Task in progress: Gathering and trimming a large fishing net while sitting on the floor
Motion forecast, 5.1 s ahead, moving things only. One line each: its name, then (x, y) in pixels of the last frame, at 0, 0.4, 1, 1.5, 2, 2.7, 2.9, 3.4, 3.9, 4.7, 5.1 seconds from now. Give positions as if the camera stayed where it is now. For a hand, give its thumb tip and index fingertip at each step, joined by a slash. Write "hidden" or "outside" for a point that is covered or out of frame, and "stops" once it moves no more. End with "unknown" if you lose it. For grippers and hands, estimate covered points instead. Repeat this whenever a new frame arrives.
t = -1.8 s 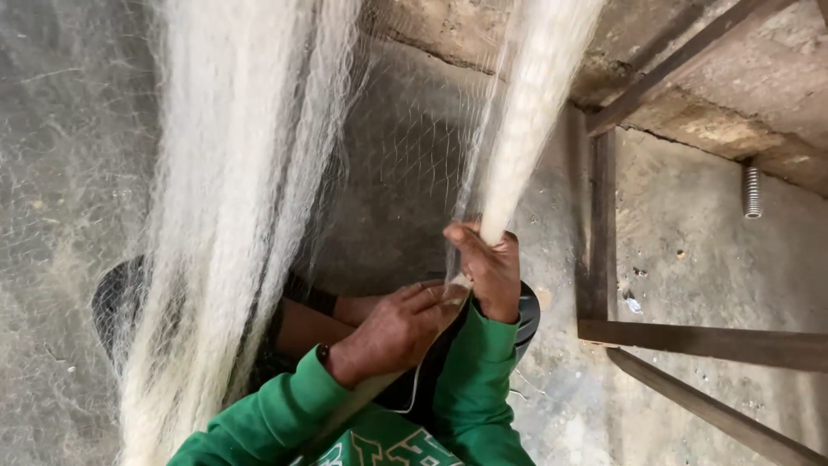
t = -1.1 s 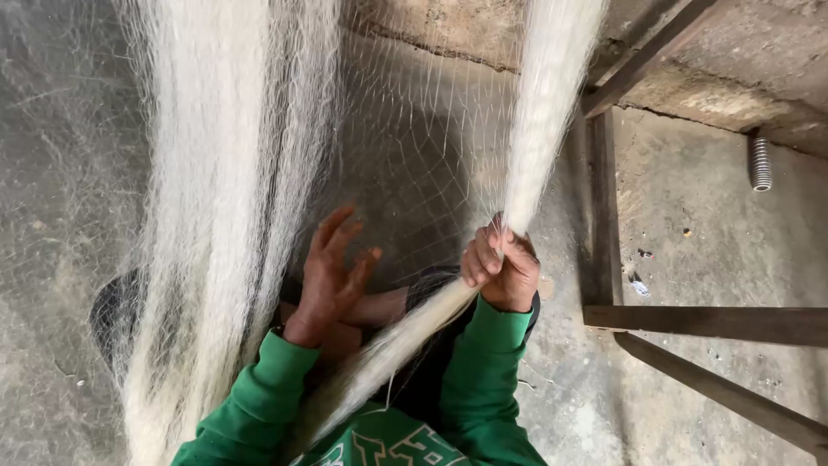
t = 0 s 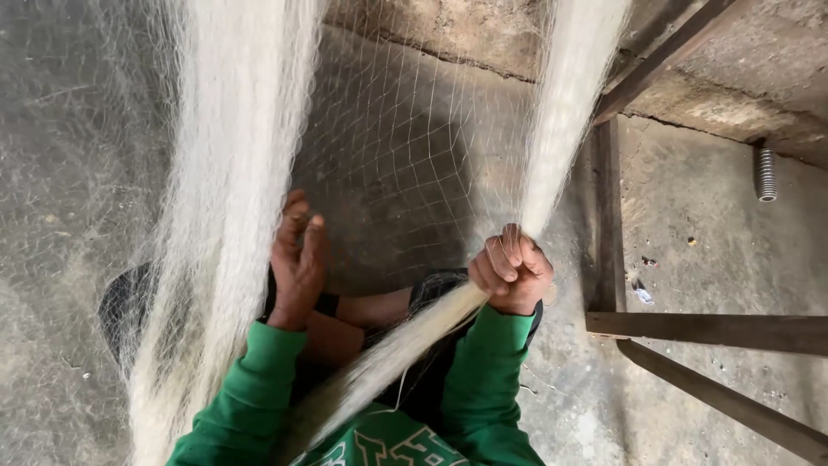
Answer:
large white fishing net: (259, 175) (261, 176) (263, 175) (264, 179) (264, 172) (274, 189) (272, 186) (277, 183) (274, 183) (286, 174) (285, 171)
left hand: (315, 218)/(308, 210) (390, 261)/(384, 243) (362, 241)/(365, 241) (422, 296)/(424, 273) (364, 237)/(364, 228) (458, 326)/(461, 308) (378, 252)/(382, 246) (415, 279)/(416, 261) (416, 286)/(418, 282) (442, 303)/(443, 284) (384, 261)/(389, 256)
right hand: (528, 238)/(521, 263) (494, 239)/(480, 228) (523, 240)/(514, 259) (450, 254)/(453, 203) (528, 239)/(517, 255) (467, 234)/(450, 237) (517, 240)/(508, 257) (479, 227)/(477, 244) (482, 243)/(488, 236) (428, 235)/(433, 220) (532, 235)/(519, 253)

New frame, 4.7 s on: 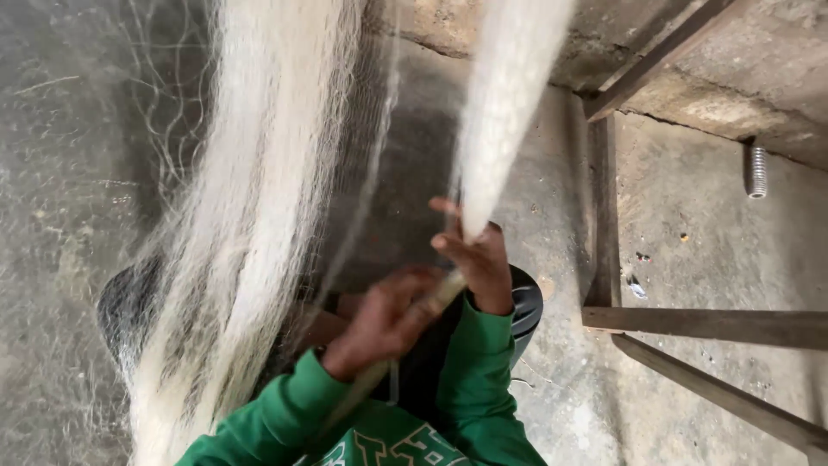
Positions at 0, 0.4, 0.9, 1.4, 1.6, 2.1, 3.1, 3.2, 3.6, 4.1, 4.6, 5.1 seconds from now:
large white fishing net: (285, 175) (284, 172) (235, 199) (227, 216) (224, 214) (100, 194) (265, 187) (268, 190) (267, 198) (276, 184) (257, 184) (255, 186)
left hand: (444, 305)/(444, 286) (387, 265)/(392, 260) (308, 206)/(283, 186) (329, 235)/(276, 184) (300, 214)/(264, 198) (155, 191)/(156, 160) (387, 304)/(369, 264) (405, 306)/(397, 274) (439, 308)/(436, 285) (462, 336)/(469, 323) (405, 277)/(385, 247) (433, 325)/(438, 320)
right hand: (429, 237)/(434, 222) (532, 236)/(519, 254) (538, 268)/(525, 277) (554, 276)/(534, 276) (556, 275)/(535, 276) (543, 312)/(530, 318) (536, 248)/(530, 268) (518, 249)/(507, 250) (495, 250)/(510, 245) (475, 262)/(475, 251) (528, 254)/(502, 243) (520, 240)/(506, 254)

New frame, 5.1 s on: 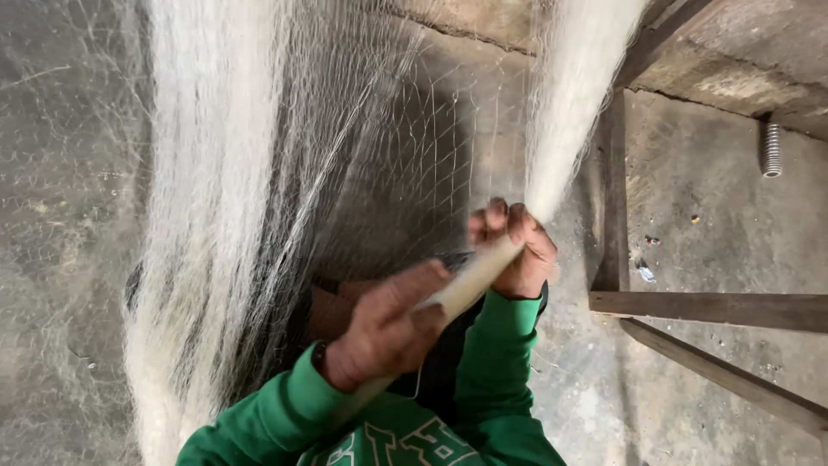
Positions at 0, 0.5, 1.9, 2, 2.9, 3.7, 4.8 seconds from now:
large white fishing net: (259, 175) (180, 126) (213, 97) (218, 102) (201, 166) (204, 154) (171, 158)
left hand: (442, 313)/(447, 307) (166, 181)/(176, 173) (306, 250)/(288, 230) (313, 252)/(298, 233) (439, 297)/(435, 283) (424, 294)/(407, 263) (276, 194)/(242, 173)
right hand: (529, 225)/(515, 239) (554, 253)/(545, 270) (528, 242)/(525, 257) (529, 241)/(525, 256) (477, 236)/(465, 199) (486, 223)/(478, 236) (531, 244)/(518, 256)

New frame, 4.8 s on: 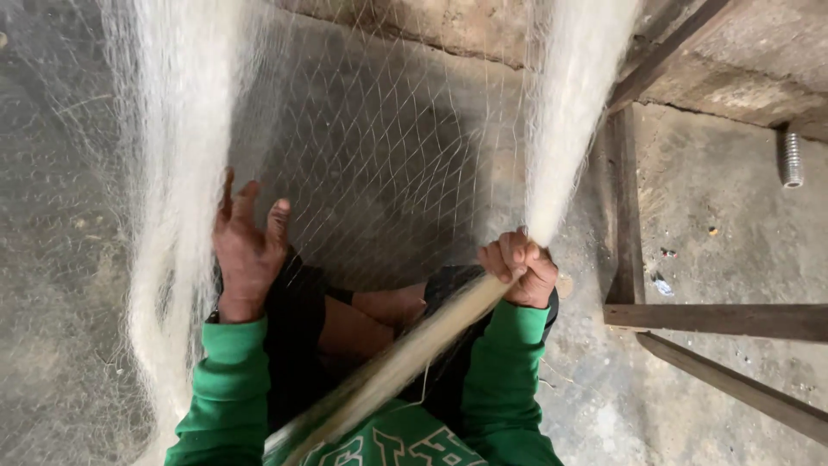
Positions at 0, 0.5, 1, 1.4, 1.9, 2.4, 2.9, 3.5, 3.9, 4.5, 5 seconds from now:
large white fishing net: (194, 168) (206, 138) (254, 123) (247, 141) (229, 91) (218, 40) (207, 53) (186, 58) (188, 91) (192, 96) (191, 97)
left hand: (287, 201)/(257, 183) (307, 227)/(266, 204) (410, 177)/(388, 137) (358, 134)/(358, 138) (408, 137)/(393, 98) (275, 91)/(268, 70) (311, 125)/(304, 99) (247, 100)/(241, 86) (294, 122)/(269, 104) (272, 109)/(257, 106) (270, 111)/(258, 107)
right hand: (532, 247)/(520, 260) (531, 251)/(523, 265) (496, 263)/(494, 271) (503, 278)/(486, 273) (438, 263)/(422, 261) (503, 232)/(488, 226) (485, 205)/(470, 195) (412, 202)/(402, 208) (407, 207)/(397, 211) (420, 209)/(411, 213) (433, 213)/(423, 215)

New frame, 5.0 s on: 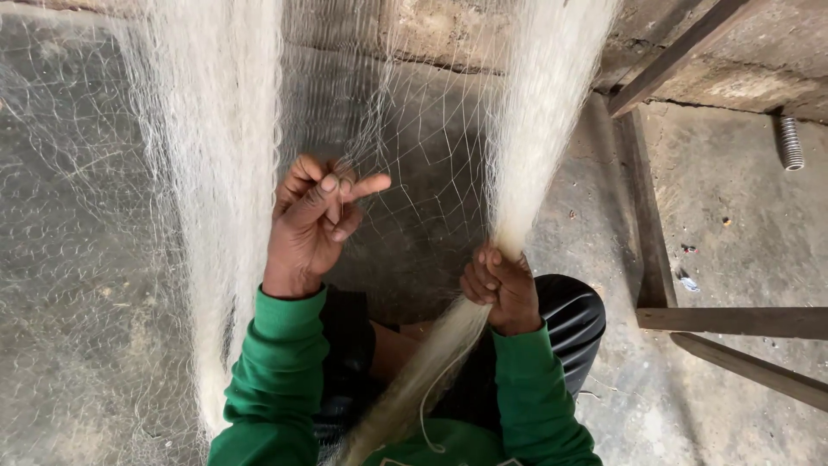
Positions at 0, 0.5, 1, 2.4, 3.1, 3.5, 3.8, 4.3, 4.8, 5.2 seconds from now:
large white fishing net: (246, 175) (251, 173) (253, 161) (299, 130) (271, 162) (276, 153) (277, 138) (266, 181) (269, 185) (275, 173)
left hand: (333, 183)/(320, 180) (361, 196)/(331, 181) (350, 183)/(332, 196) (490, 202)/(494, 168) (411, 196)/(395, 172) (432, 198)/(425, 170) (441, 206)/(428, 180) (415, 215)/(403, 189) (410, 214)/(399, 197) (404, 225)/(380, 216)
right hand: (489, 256)/(480, 259) (489, 261)/(481, 268) (496, 260)/(489, 266) (498, 274)/(488, 280) (507, 276)/(498, 283) (504, 278)/(495, 285) (504, 276)/(495, 282) (500, 274)/(492, 284) (501, 273)/(491, 282) (480, 251)/(470, 251)

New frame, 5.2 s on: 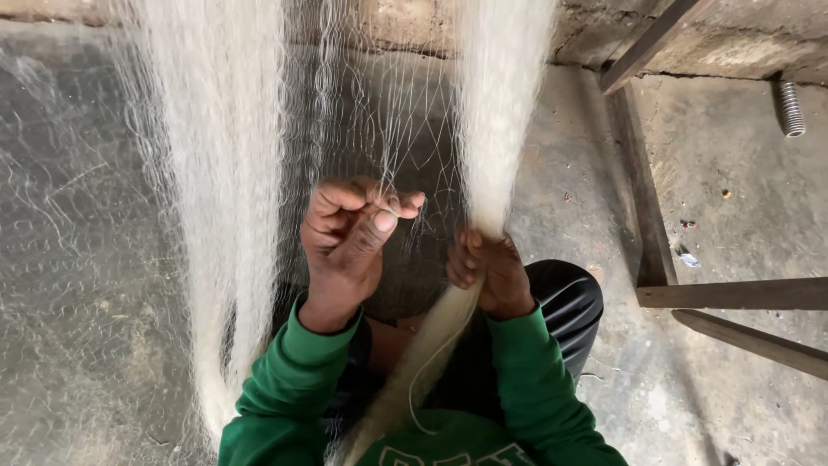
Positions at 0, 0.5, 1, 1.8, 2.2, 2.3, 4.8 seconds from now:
large white fishing net: (252, 175) (247, 169) (261, 175) (260, 174) (261, 173) (259, 173) (235, 164)
left hand: (385, 220)/(359, 212) (373, 208)/(352, 198) (405, 226)/(379, 224) (401, 222)/(375, 225) (406, 222)/(377, 235) (406, 223)/(379, 232) (366, 204)/(343, 194)
right hand: (471, 239)/(461, 240) (470, 245)/(465, 247) (499, 227)/(521, 193) (428, 215)/(428, 210) (433, 209)/(428, 210) (436, 209)/(429, 211) unknown

